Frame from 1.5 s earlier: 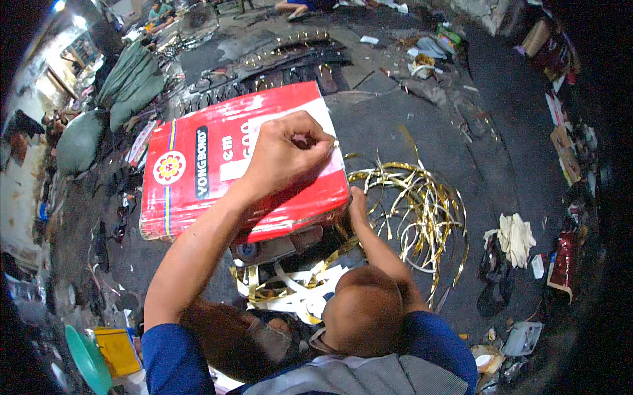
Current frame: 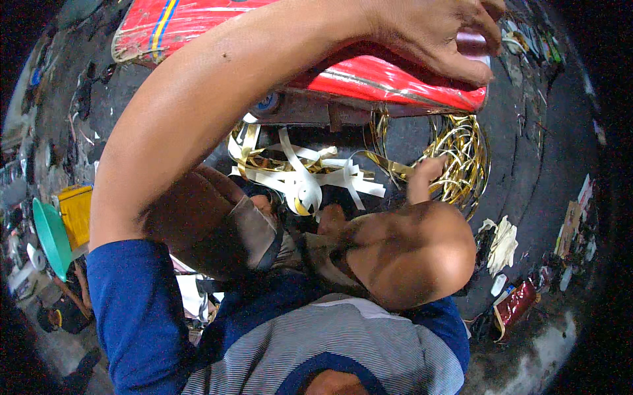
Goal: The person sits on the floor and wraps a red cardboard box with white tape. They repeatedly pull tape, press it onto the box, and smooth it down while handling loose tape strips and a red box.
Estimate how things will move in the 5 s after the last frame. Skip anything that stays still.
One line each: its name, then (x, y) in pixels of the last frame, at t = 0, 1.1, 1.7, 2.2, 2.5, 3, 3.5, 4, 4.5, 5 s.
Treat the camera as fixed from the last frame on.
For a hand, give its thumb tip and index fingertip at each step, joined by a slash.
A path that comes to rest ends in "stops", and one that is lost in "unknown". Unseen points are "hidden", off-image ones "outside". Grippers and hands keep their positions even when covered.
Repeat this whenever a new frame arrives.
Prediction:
white and gold strip: hidden (482, 84) outside outside outside outside outside outside outside (424, 35)
left hand: (483, 73)/(452, 43) (328, 28)/(307, 28) (414, 6)/outside (427, 26)/(422, 14) (430, 25)/(424, 13) (423, 13)/(416, 10) (456, 26)/(443, 20) (461, 24)/(453, 22) (449, 21)/(440, 21) (461, 32)/(452, 27)
right hand: (442, 156)/(430, 155) (473, 110)/(469, 88) (422, 13)/outside (447, 40)/(450, 25) (449, 39)/(450, 18) (440, 24)/(451, 22) (465, 23)/(460, 45) (501, 33)/(469, 40) (439, 18)/(426, 27) (395, 83)/(390, 88)

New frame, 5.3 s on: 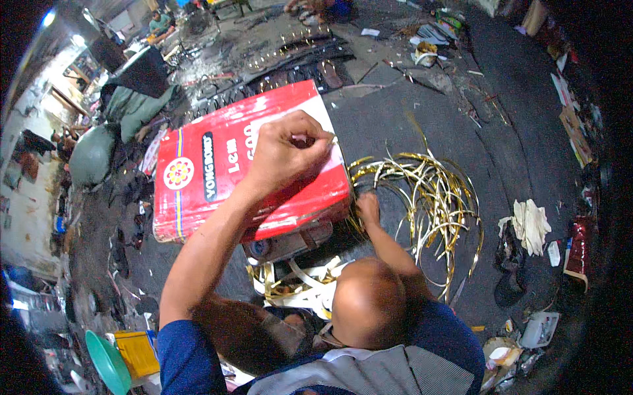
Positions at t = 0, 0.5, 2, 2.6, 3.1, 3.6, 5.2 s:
white and gold strip: (346, 173) (356, 188) hidden hidden hidden hidden hidden
white and gold strip: hidden hidden hidden (234, 297) (239, 300) (147, 259) (206, 184)
left hand: (327, 140)/(325, 140) (329, 143)/(330, 142) (312, 277)/(303, 248) (210, 297)/(194, 284) (222, 326)/(216, 309) (59, 250)/(61, 246) (305, 155)/(302, 149)
right hand: (354, 200)/(357, 201) (367, 214)/(369, 215) (325, 288)/(326, 284) (260, 308)/(267, 288) (243, 305)/(219, 278) (252, 259)/(247, 248) (321, 153)/(316, 141)

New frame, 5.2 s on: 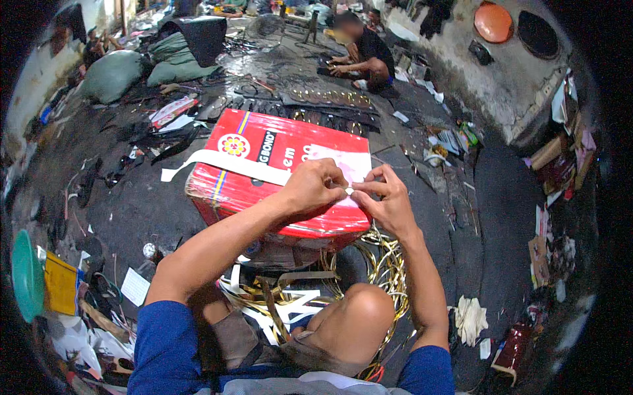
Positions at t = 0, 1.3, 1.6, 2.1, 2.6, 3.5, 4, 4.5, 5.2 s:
white and gold strip: (252, 169) (255, 170) (262, 172) (268, 185) (349, 190) (339, 234) hidden hidden hidden
left hand: (343, 192)/(341, 186) (364, 191)/(359, 191) (363, 189)/(359, 189) (359, 188)/(354, 189) (359, 188)/(356, 187) (351, 194)/(364, 192) (370, 215)/(381, 187) (368, 225)/(378, 189) (287, 287)/(298, 224)
right hand: (357, 196)/(357, 186) (375, 188)/(378, 199) (378, 165)/(370, 179) (352, 199)/(348, 205) (337, 227)/(336, 230) (335, 261)/(340, 261) (358, 269)/(358, 272) (289, 294)/(293, 289) (329, 275)/(320, 265)

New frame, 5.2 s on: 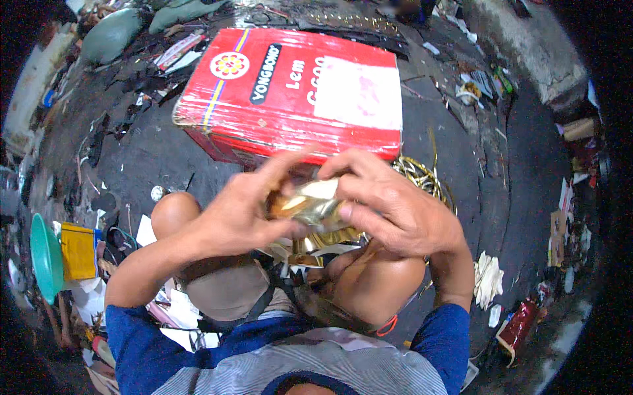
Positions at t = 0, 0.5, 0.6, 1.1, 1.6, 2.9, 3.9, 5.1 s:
white and gold strip: (312, 202) (268, 102) (257, 93) (261, 92) (257, 89) (270, 88) (276, 96) (407, 153)
left hand: (296, 226)/(310, 148) (166, 100)/(164, 102) (158, 106)/(156, 103) (375, 104)/(373, 94) (369, 111)/(368, 105) (381, 105)/(377, 102) (390, 108)/(384, 110) (403, 121)/(408, 119)
right hand: (346, 215)/(336, 201) (389, 128)/(389, 128) (381, 106)/(380, 113) (388, 107)/(386, 98) (387, 115)/(388, 106) (396, 100)/(400, 112) (400, 90)/(397, 101) (405, 189)/(400, 192)

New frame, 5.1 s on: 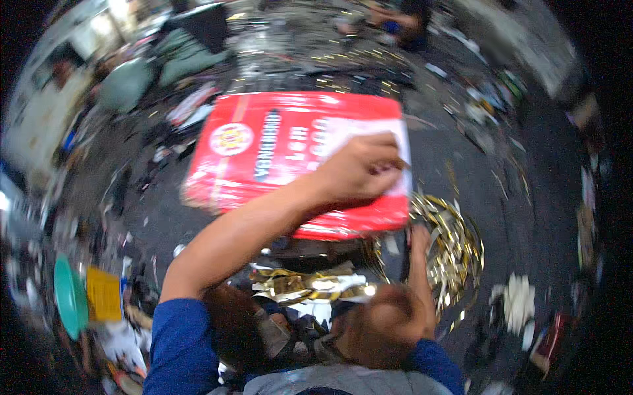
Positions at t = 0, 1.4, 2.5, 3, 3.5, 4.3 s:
white and gold strip: (409, 193) (395, 246) (449, 217) hidden hidden hidden
white and gold strip: hidden hidden hidden (335, 286) (335, 308) (383, 294)
left hand: (396, 175)/(401, 171) (375, 271)/(375, 259) (339, 272)/(331, 274) (331, 301)/(326, 296) (314, 304)/(311, 299) (323, 315)/(321, 307)
right hand: (415, 224)/(410, 227) (417, 221)/(415, 226) (471, 215)/(477, 219) (483, 252)/(481, 251) (338, 329)/(344, 305) (563, 208)/(567, 202)

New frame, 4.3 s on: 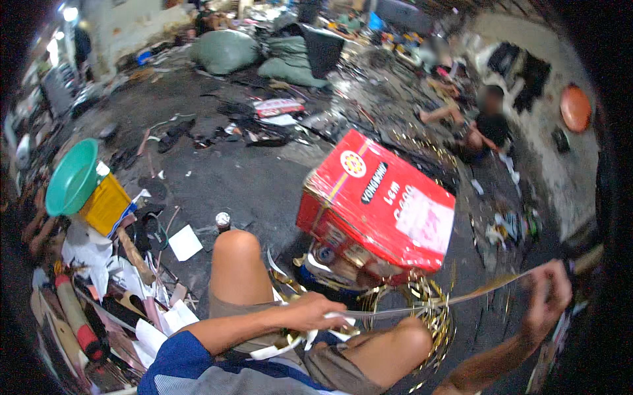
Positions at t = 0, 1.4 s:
white and gold strip: (410, 310) (355, 191)
left hand: (340, 324)/(338, 318) (421, 231)/(422, 225)
right hand: (533, 279)/(536, 277) (429, 237)/(434, 230)

